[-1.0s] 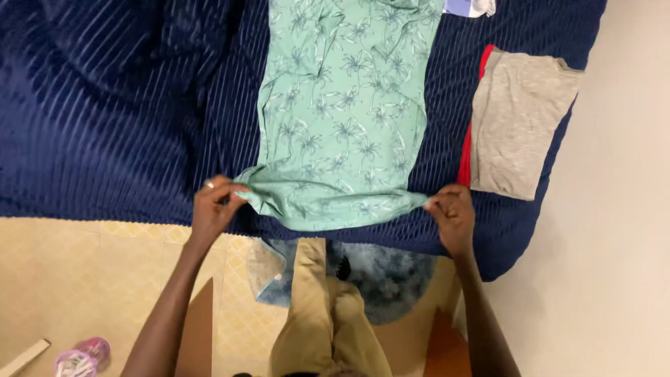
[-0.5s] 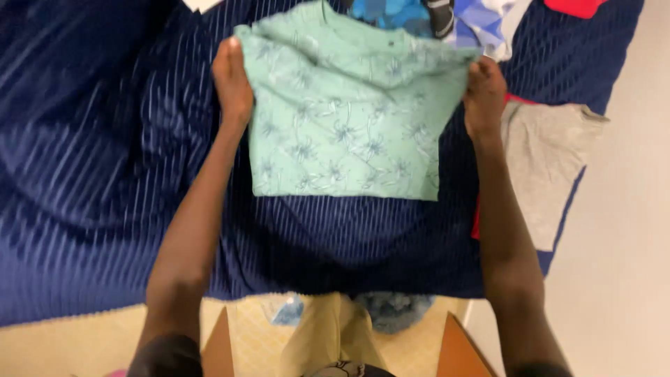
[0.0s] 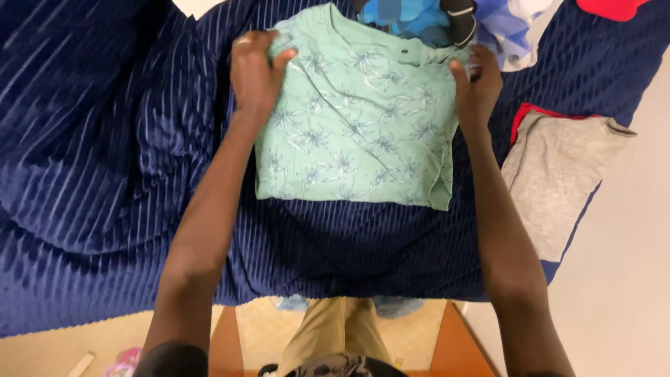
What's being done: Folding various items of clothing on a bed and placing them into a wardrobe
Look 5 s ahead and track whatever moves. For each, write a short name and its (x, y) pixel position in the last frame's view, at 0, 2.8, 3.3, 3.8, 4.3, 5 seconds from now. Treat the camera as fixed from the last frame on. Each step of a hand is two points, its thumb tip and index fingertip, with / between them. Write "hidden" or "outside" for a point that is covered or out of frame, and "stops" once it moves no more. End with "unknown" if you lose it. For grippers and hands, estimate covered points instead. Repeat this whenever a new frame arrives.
mint green palm-print T-shirt: (356, 120) (307, 105) (315, 100) (326, 90) (319, 103) (498, 291)
left hand: (295, 50)/(275, 34) (243, 178)/(248, 175) (256, 173)/(253, 172) (267, 165)/(280, 165) (271, 150)/(283, 159) (526, 323)/(516, 307)
right hand: (454, 62)/(471, 48) (245, 84)/(252, 73) unknown

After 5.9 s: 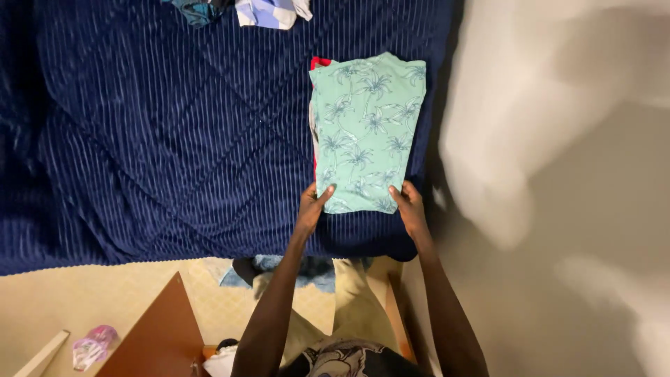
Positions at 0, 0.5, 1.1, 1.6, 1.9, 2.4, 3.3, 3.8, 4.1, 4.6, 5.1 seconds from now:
left hand: (334, 186)/(333, 182) (324, 183)/(308, 177) (364, 69)/(360, 66) (306, 150)/(309, 134) (208, 213)/(215, 191) (49, 279)/(53, 258) outside outside outside unknown
right hand: (390, 188)/(391, 183) (400, 181)/(411, 174) (376, 69)/(380, 69) (312, 159)/(318, 135) (221, 210)/(225, 184) (59, 283)/(64, 256) outside outside outside outside unknown

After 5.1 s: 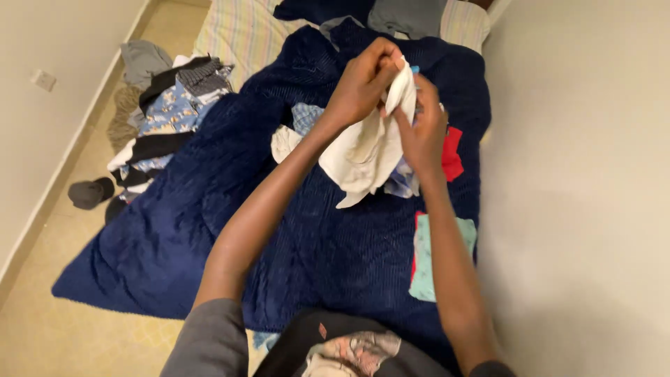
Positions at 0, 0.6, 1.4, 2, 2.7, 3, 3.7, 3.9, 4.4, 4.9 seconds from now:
white T-shirt: (366, 147) (398, 183) (369, 162) (334, 209) (354, 213) (362, 247) (342, 320) (337, 374) outside outside
left hand: (398, 61)/(394, 67) (328, 128)/(336, 121) (264, 89)/(261, 80) (350, 154)/(350, 135) (278, 171)/(273, 150) (263, 217)/(259, 197) (252, 307)/(250, 307) outside outside outside
right hand: (396, 103)/(415, 80) (471, 138)/(475, 132) (496, 156)/(499, 164) (365, 146)/(350, 121) (478, 182)/(474, 175) (462, 244)/(462, 236) (431, 334)/(424, 326) (392, 359)/outside outside outside

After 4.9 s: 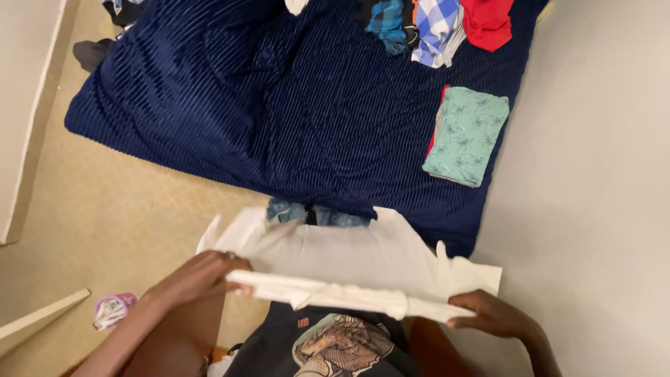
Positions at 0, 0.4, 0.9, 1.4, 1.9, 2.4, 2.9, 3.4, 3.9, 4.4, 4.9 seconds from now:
white T-shirt: (345, 264) (340, 161) (351, 113) (353, 122) (350, 112) (339, 110) (354, 106) (361, 110) (360, 114) (359, 112) (362, 118)
left hand: (247, 289)/(250, 284) (228, 113)/(244, 102) (301, 46)/(293, 46) unknown
right hand: (445, 324)/(458, 324) (455, 174)/(458, 164) (438, 72)/(440, 76) (441, 64)/(439, 69) (332, 78)/(331, 70) (313, 63)/(312, 46) (353, 57)/(353, 60) (344, 52)/(350, 56) (349, 56)/(350, 55) (354, 54)/(358, 57) (352, 65)/(356, 68)

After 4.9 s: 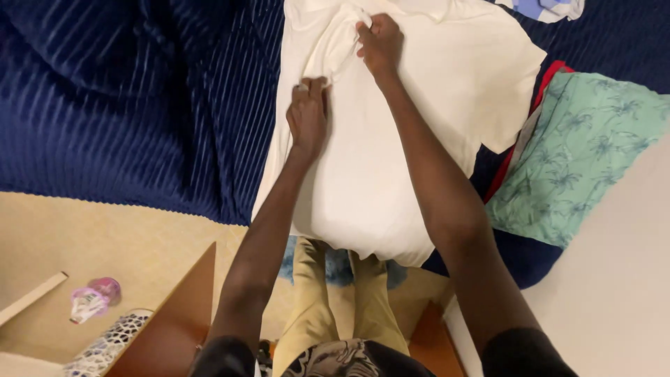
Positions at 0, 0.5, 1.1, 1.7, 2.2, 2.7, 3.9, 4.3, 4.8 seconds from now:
white T-shirt: (372, 131) (383, 130) (384, 127) (379, 125) (366, 128) (370, 142) (360, 137) (360, 146) (369, 98)
left hand: (324, 89)/(324, 83) (423, 201)/(408, 189) (421, 254)/(415, 256) (389, 273)/(386, 270) (371, 263)/(372, 260) (275, 246)/(267, 241) (241, 262)/(259, 258) (239, 251)/(249, 248) (269, 184)/(268, 154)
right hand: (359, 19)/(367, 24) (506, 74)/(512, 63) (534, 62)/(584, 69) (519, 62)/(552, 48) (425, 11)/(421, 14) (431, 229)/(417, 250) (396, 304)/(379, 283) (402, 295)/(397, 293) (500, 193)/(497, 184)

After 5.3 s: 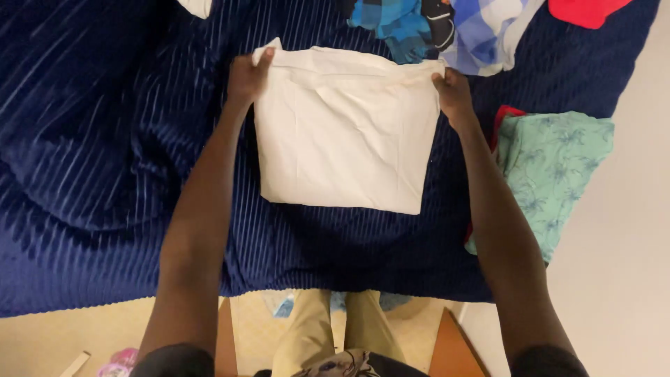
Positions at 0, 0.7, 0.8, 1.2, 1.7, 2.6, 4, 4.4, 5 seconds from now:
white T-shirt: (345, 131) (342, 128) (344, 129) (347, 126) (349, 129) (349, 123) (303, 134) (289, 126) (306, 123)
left hand: (270, 45)/(268, 60) (290, 76)/(286, 59) (288, 53)/(280, 54) (272, 47)/(255, 48) (275, 53)/(264, 53) (403, 188)/(410, 177) (275, 173)/(265, 168) (266, 163)/(268, 165) (296, 65)/(271, 58)
right hand: (436, 71)/(444, 81) (419, 76)/(424, 66) (425, 66)/(428, 67) (435, 71)/(449, 88) (449, 79)/(450, 82) (433, 78)/(437, 80) (244, 94)/(258, 77) (298, 51)/(303, 39) (323, 172)/(329, 165)

